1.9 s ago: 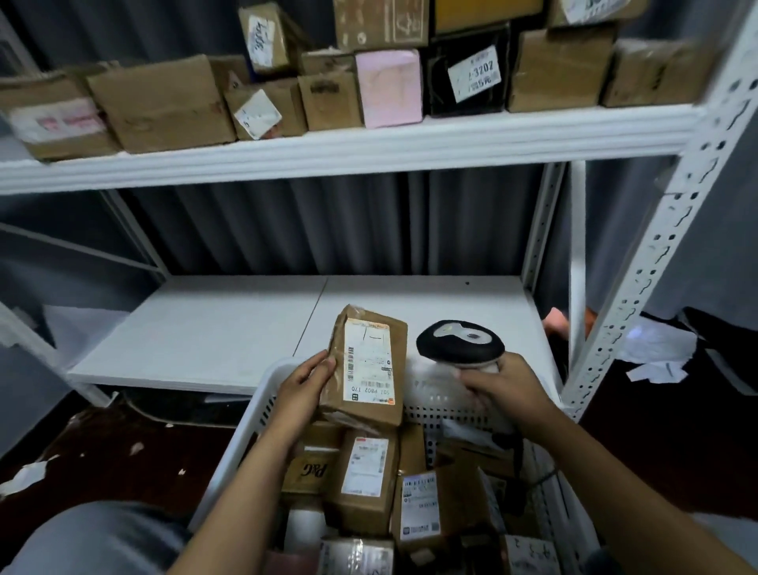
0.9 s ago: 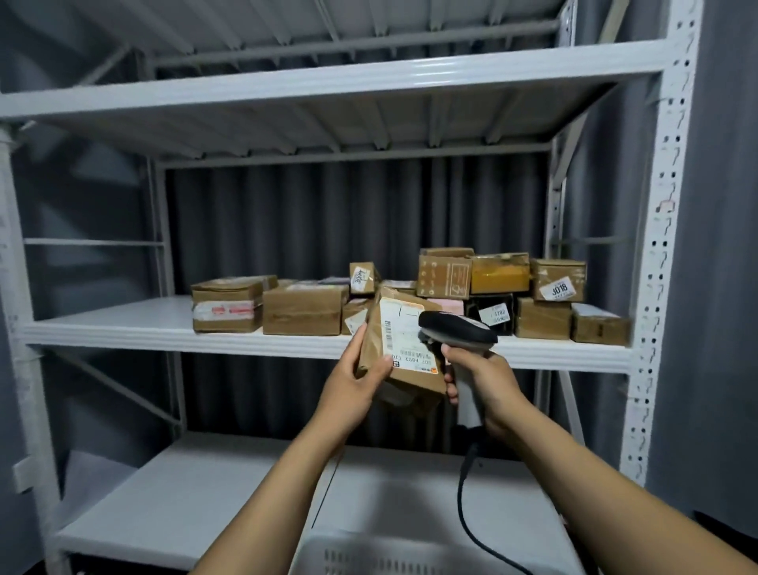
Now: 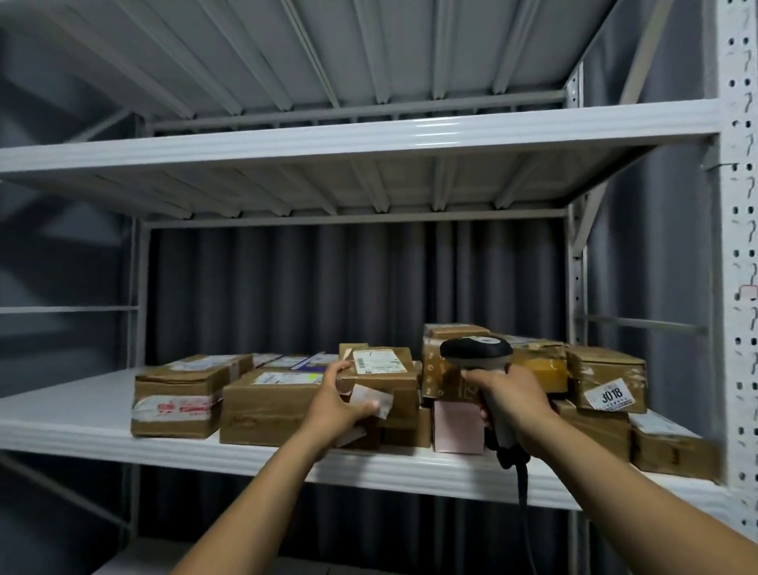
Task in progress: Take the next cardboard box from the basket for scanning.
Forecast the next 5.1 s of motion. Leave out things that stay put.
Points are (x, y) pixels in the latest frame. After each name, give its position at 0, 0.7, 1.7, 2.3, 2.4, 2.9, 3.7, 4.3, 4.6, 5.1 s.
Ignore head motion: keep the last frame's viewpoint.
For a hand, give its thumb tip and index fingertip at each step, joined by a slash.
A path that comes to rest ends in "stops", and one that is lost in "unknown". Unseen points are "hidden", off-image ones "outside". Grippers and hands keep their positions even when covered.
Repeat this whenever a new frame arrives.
black and white barcode scanner: (477, 354) (454, 368) (471, 336) (466, 334) (466, 335) (471, 335) (516, 572) outside outside outside
worn cardboard box with white label and side sticker: (379, 383) (382, 387) (385, 320) (396, 344) (397, 348) (400, 350) (400, 382) stops
left hand: (379, 401)/(356, 362) (370, 423)/(371, 365) (371, 347)/(367, 303) (378, 365)/(381, 320) (377, 368)/(381, 323) (390, 358)/(387, 332) (402, 565)/(394, 513) outside outside outside
right hand: (461, 372)/(469, 383) (445, 390)/(454, 395) (459, 350)/(470, 356) (456, 350)/(464, 353) (457, 351)/(465, 354) (462, 351)/(469, 353) outside outside outside outside

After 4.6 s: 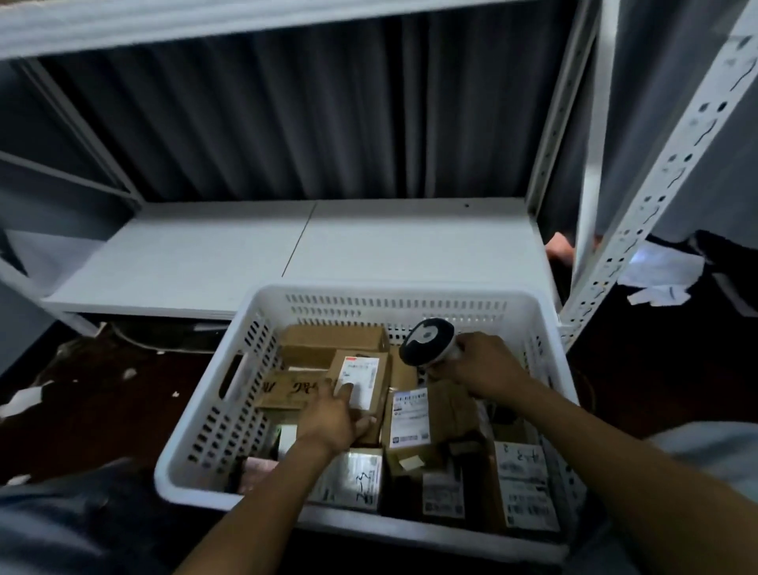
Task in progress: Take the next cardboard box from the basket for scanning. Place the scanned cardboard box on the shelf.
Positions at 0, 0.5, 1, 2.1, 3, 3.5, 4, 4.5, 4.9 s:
black and white barcode scanner: (429, 343) (416, 354) (431, 296) (427, 303) (434, 303) (434, 302) (405, 156) outside outside
smooth cardboard box with red-cornered white label: (356, 391) (356, 389) (365, 325) (335, 334) (348, 339) (339, 331) (285, 206) outside outside
left hand: (375, 415)/(351, 380) (377, 419)/(343, 397) (379, 376)/(333, 335) (328, 368)/(287, 318) (361, 375)/(300, 321) (327, 360)/(287, 321) (222, 209)/(237, 204) outside outside
right hand: (428, 368)/(445, 369) (417, 374)/(431, 375) (416, 320)/(420, 318) (420, 328)/(430, 344) (421, 323)/(430, 344) (424, 326)/(435, 345) (382, 194)/(396, 200) outside outside

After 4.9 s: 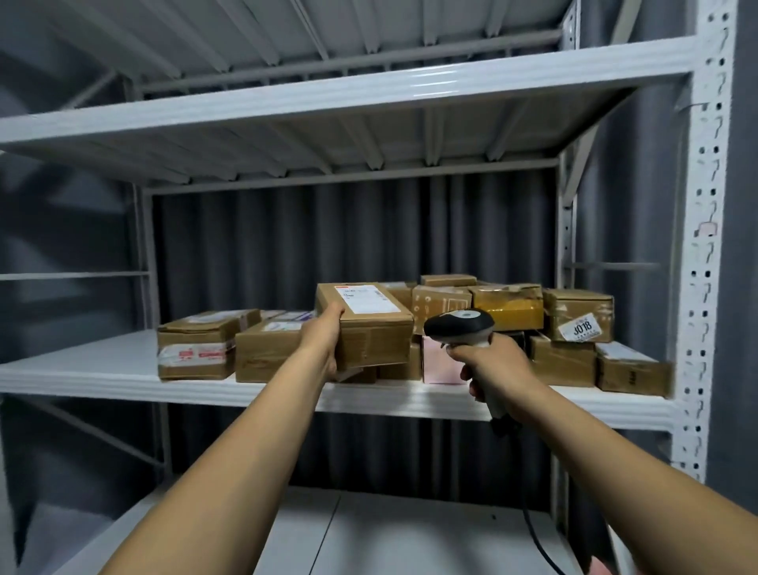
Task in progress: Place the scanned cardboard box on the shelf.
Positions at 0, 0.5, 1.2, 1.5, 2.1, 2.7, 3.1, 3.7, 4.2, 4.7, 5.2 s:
black and white barcode scanner: (459, 328) (450, 322) (451, 304) (440, 305) (432, 310) (460, 440) outside outside outside outside outside
left hand: (348, 296)/(346, 313) (362, 304)/(325, 323) (369, 321)/(333, 281) (353, 338)/(325, 282) (350, 326)/(343, 292) (377, 459)/(369, 422) outside outside outside outside outside
right hand: (449, 347)/(454, 351) (441, 339)/(446, 345) (444, 322)/(449, 326) (434, 323)/(438, 325) (427, 327)/(432, 328) (458, 467)/(465, 470) outside outside outside outside outside

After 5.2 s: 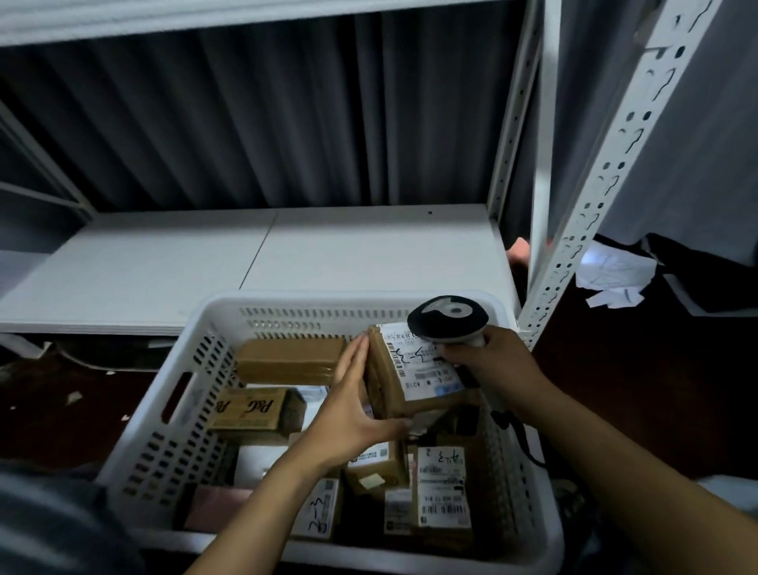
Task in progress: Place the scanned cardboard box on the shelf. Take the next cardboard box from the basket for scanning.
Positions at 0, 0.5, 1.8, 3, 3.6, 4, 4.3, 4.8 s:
black and white barcode scanner: (448, 321) (441, 311) (421, 329) (171, 1) outside outside outside outside
small cardboard box with blue-striped label: (412, 371) (405, 357) (344, 366) outside hidden outside outside outside
left hand: (421, 427)/(366, 327) (395, 371)/(370, 325) (325, 378)/(310, 348) outside outside outside outside outside
right hand: (435, 348)/(440, 341) (431, 341)/(433, 330) (429, 360)/(437, 364) (178, 92)/(191, 108) outside outside outside outside

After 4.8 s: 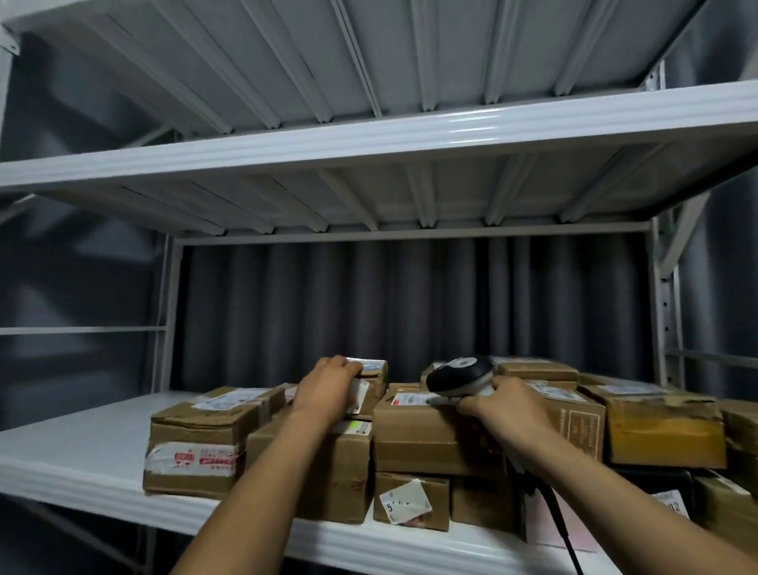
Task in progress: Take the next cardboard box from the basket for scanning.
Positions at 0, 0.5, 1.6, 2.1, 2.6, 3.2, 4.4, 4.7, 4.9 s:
black and white barcode scanner: (461, 377) (457, 380) outside hidden hidden hidden hidden hidden hidden
left hand: (350, 392)/(360, 357) (353, 392)/(362, 353) outside unknown
right hand: (454, 400)/(463, 403) (455, 404)/(463, 410) outside unknown

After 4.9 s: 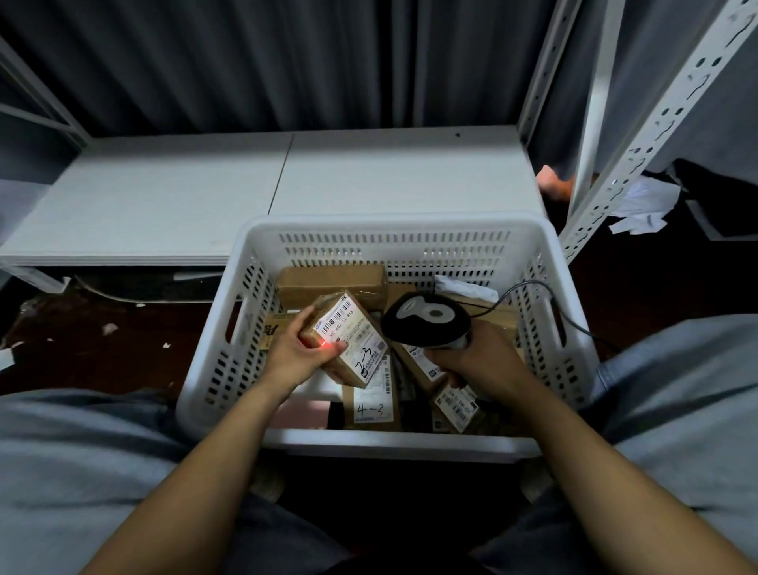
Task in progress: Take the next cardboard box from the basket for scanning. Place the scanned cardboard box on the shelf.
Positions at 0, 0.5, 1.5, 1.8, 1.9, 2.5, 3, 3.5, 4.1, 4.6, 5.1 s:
black and white barcode scanner: (425, 320) (424, 318) outside outside hidden outside outside outside outside outside (397, 214)
small taped box with red print, marked 2-3: (348, 339) (350, 343) outside outside hidden outside outside outside outside outside hidden
left hand: (344, 346)/(318, 303) (346, 348)/(320, 308) outside unknown
right hand: (426, 349)/(433, 347) (425, 348)/(434, 347) outside outside outside outside outside outside outside outside (407, 235)/(426, 241)

